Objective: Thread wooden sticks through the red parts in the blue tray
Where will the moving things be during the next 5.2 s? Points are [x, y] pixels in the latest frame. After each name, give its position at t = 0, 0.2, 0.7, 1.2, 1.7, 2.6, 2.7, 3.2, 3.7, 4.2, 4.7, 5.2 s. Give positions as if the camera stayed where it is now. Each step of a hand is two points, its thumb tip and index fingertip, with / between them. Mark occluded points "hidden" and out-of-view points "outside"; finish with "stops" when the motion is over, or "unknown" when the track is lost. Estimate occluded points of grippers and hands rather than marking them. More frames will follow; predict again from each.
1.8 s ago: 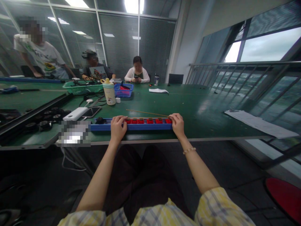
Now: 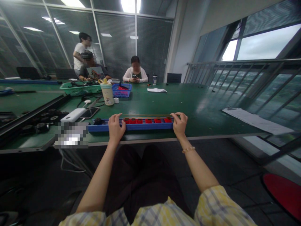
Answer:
thin wooden stick: [149, 114] [148, 114] [148, 116] [148, 116] [148, 116] [149, 116] [150, 116] [150, 116] [152, 116] [153, 116] stops
left hand: [123, 121]/[123, 114] [123, 121]/[124, 115] [124, 121]/[124, 116] [124, 122]/[125, 117] [124, 121]/[125, 116] [125, 122]/[126, 116] [125, 122]/[126, 115] [125, 122]/[126, 116] [124, 121]/[127, 116] stops
right hand: [175, 117]/[170, 115] [175, 117]/[169, 115] [174, 117]/[169, 115] [172, 116]/[169, 115] [175, 115]/[172, 115] [176, 115]/[175, 117] [176, 115]/[175, 117] [175, 115]/[175, 114] [179, 115]/[179, 114] [181, 116]/[181, 114] [184, 116]/[185, 115] [180, 115]/[182, 114]

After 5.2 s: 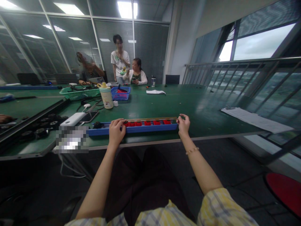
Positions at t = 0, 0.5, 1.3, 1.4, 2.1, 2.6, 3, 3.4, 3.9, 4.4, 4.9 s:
thin wooden stick: [153, 118] [158, 118] [171, 115] [170, 114] [172, 118] [179, 121] stops
right hand: [179, 117]/[181, 115] [185, 116]/[184, 116] [187, 118]/[187, 117] [186, 118]/[186, 117] [183, 123]/[183, 124] [187, 119]/[188, 122] [187, 122]/[187, 124] [179, 117]/[177, 116] [174, 119]/[173, 118] stops

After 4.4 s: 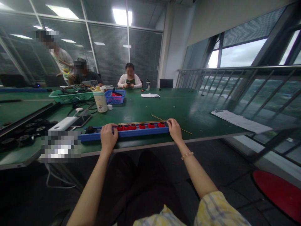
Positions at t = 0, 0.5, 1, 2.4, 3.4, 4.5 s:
thin wooden stick: [143, 122] [143, 122] [144, 123] [165, 110] [162, 120] [164, 122]
right hand: [168, 122]/[167, 122] [170, 121]/[168, 122] [171, 122]/[170, 122] [181, 121]/[178, 122] [176, 124]/[174, 124] [175, 127]/[175, 127]

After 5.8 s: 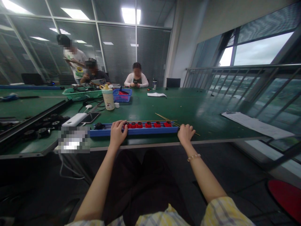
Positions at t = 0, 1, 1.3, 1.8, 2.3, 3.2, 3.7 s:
thin wooden stick: [151, 121] [151, 121] [150, 121] [150, 121] [150, 121] [165, 115] [172, 121]
right hand: [184, 128]/[183, 128] [184, 125]/[181, 120] [176, 123]/[173, 122] [173, 124]/[170, 122] [172, 124]/[170, 121] [179, 121]/[179, 122] [182, 123]/[182, 126]

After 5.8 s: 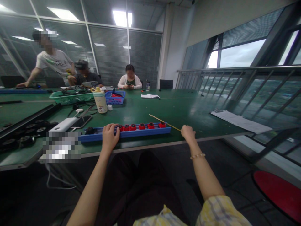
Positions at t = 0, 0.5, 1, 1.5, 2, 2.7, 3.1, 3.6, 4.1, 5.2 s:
thin wooden stick: [170, 124] [170, 124] [169, 124] [168, 123] [167, 124] [167, 122] [155, 109] [144, 113] [142, 119] [170, 101]
thin wooden stick: [170, 124] [170, 124] [169, 124] [168, 125] [167, 125] [167, 122] [153, 110] [141, 115] [140, 123] [167, 105]
thin wooden stick: [169, 124] [170, 124] [169, 124] [169, 123] [168, 124] [168, 123] [152, 116] [140, 118] [140, 123] [140, 124]
left hand: [119, 128]/[119, 125] [119, 128]/[119, 125] [118, 128]/[119, 125] [118, 128]/[118, 125] [118, 129]/[118, 126] [117, 129]/[118, 126] [117, 129]/[118, 126] [116, 128]/[114, 121] [116, 129]/[117, 125] [113, 127]/[115, 126]
right hand: [183, 131]/[182, 130] [184, 130]/[183, 129] [184, 130]/[184, 129] [182, 129]/[182, 128] [182, 131]/[182, 130] [181, 128]/[179, 130] [173, 122]/[170, 120] [164, 122]/[160, 121] [164, 124]/[160, 123] [178, 121]/[175, 121]

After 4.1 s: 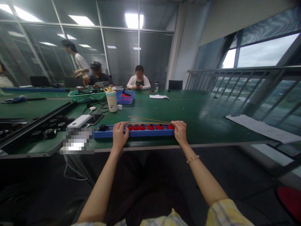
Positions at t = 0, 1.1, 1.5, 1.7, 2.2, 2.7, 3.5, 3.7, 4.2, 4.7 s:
thin wooden stick: [152, 119] [182, 102] [178, 105] [179, 109] [156, 116] [152, 121] stops
thin wooden stick: [150, 122] [178, 105] [174, 106] [175, 109] [155, 118] [151, 123] stops
right hand: [174, 125]/[170, 124] [190, 123]/[186, 122] [188, 123]/[185, 122] [187, 122]/[184, 121] [177, 124]/[174, 123] [175, 124]/[171, 124] stops

